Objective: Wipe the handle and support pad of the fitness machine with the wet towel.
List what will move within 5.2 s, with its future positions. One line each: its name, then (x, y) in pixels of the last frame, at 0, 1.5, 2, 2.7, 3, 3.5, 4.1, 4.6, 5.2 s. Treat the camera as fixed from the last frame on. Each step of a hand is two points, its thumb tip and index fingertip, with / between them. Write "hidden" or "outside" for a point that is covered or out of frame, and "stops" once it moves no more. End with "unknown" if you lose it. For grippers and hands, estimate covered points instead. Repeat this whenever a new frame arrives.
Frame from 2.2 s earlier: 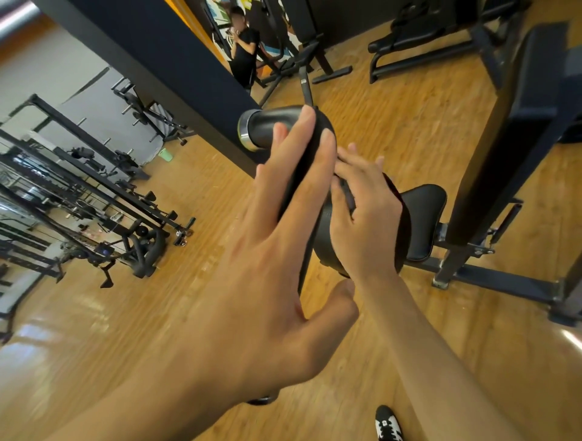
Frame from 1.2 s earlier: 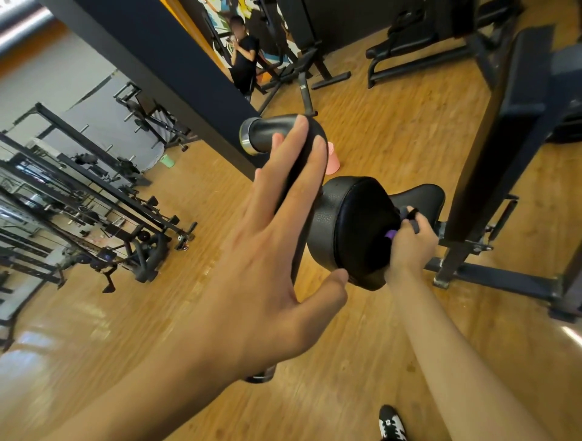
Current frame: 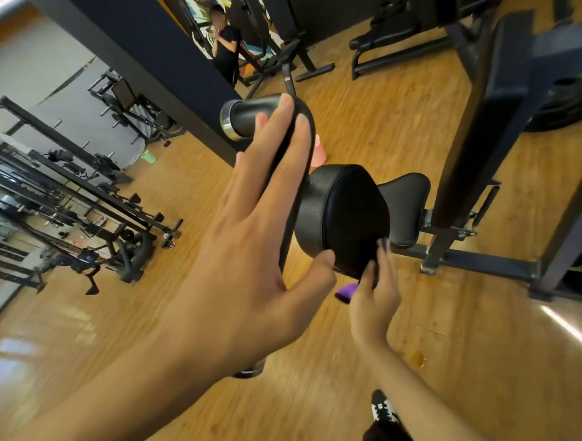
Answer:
dark grey and purple towel: (364, 275) (336, 157) (373, 192) (385, 192) (389, 242) (383, 183) (352, 182) (351, 180) (360, 186)
left hand: (326, 254)/(298, 124) (323, 246)/(297, 124) (324, 256)/(295, 131) (322, 243)/(298, 128) (329, 237)/(307, 118) (339, 239)/(315, 120) (338, 232)/(309, 110) (337, 235)/(310, 116) (345, 238)/(314, 118)
right hand: (372, 263)/(381, 239) (331, 149)/(334, 128) (370, 202)/(376, 174) (384, 190)/(392, 173) (387, 235)/(397, 216) (379, 178)/(386, 157) (340, 180)/(354, 154) (342, 169)/(353, 145) (351, 176)/(353, 153)

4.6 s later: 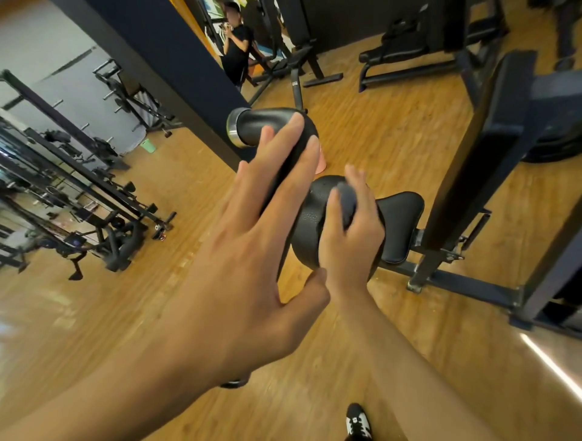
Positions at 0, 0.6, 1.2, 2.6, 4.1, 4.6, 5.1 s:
dark grey and purple towel: (346, 202) (354, 209) (358, 222) (387, 261) (278, 228) (264, 251) (276, 245)
left hand: (324, 265)/(308, 145) (331, 270)/(311, 147) (329, 281)/(309, 152) (332, 274)/(313, 149) (257, 223)/(264, 192) (239, 247)/(238, 237) (247, 235)/(238, 231)
right hand: (338, 191)/(351, 168) (346, 198)/(350, 175) (346, 209)/(357, 190) (385, 255)/(394, 240) (261, 229)/(253, 211) (266, 260)/(247, 258) (282, 248)/(261, 248)

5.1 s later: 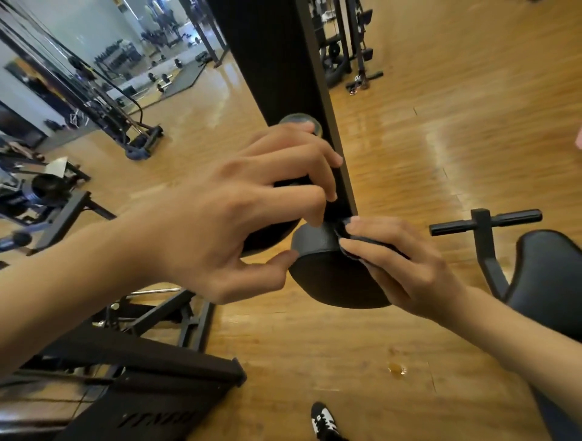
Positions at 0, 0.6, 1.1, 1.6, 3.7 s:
dark grey and purple towel: (356, 241) (329, 236) (392, 254) (360, 252) (423, 277)
left hand: (295, 246)/(302, 227) (314, 258)/(320, 234) (342, 246)/(352, 224) (316, 260)/(349, 203) (311, 224)/(350, 208)
right hand: (359, 248)/(341, 232) (342, 253)/(322, 242) (385, 268)/(378, 248) (354, 254)/(336, 234) (421, 283)/(422, 254)

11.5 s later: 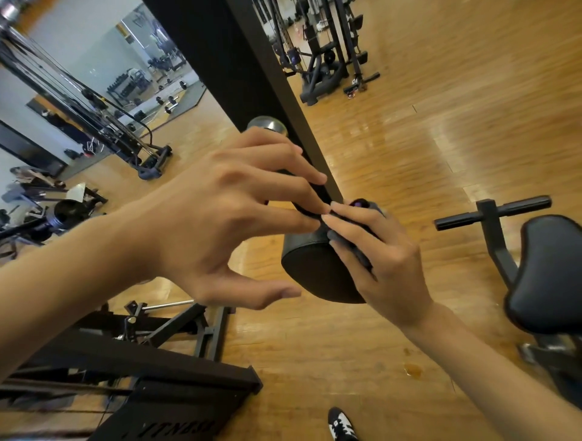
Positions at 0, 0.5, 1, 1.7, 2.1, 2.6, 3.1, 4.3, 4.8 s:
dark grey and purple towel: hidden hidden (417, 273) (406, 250) (313, 270) (378, 241) (403, 249) (416, 256) (425, 281)

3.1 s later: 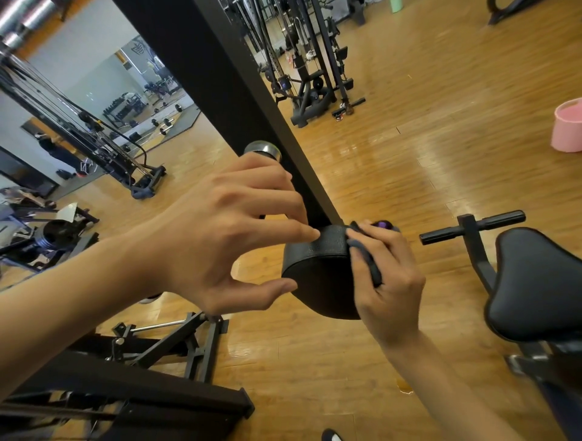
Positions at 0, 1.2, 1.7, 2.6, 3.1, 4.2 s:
dark grey and purple towel: (367, 253) (382, 260) (386, 281) (172, 363) (205, 298) (257, 261)
left hand: (301, 271)/(310, 233) (290, 268)/(295, 236) (301, 249)/(302, 207) (72, 355)/(84, 303) (132, 265)/(158, 232) (156, 265)/(177, 299)
right hand: (358, 247)/(353, 230) (379, 253)/(366, 239) (363, 277)/(375, 262) (148, 379)/(175, 356) (185, 302)/(206, 293) (261, 258)/(260, 252)

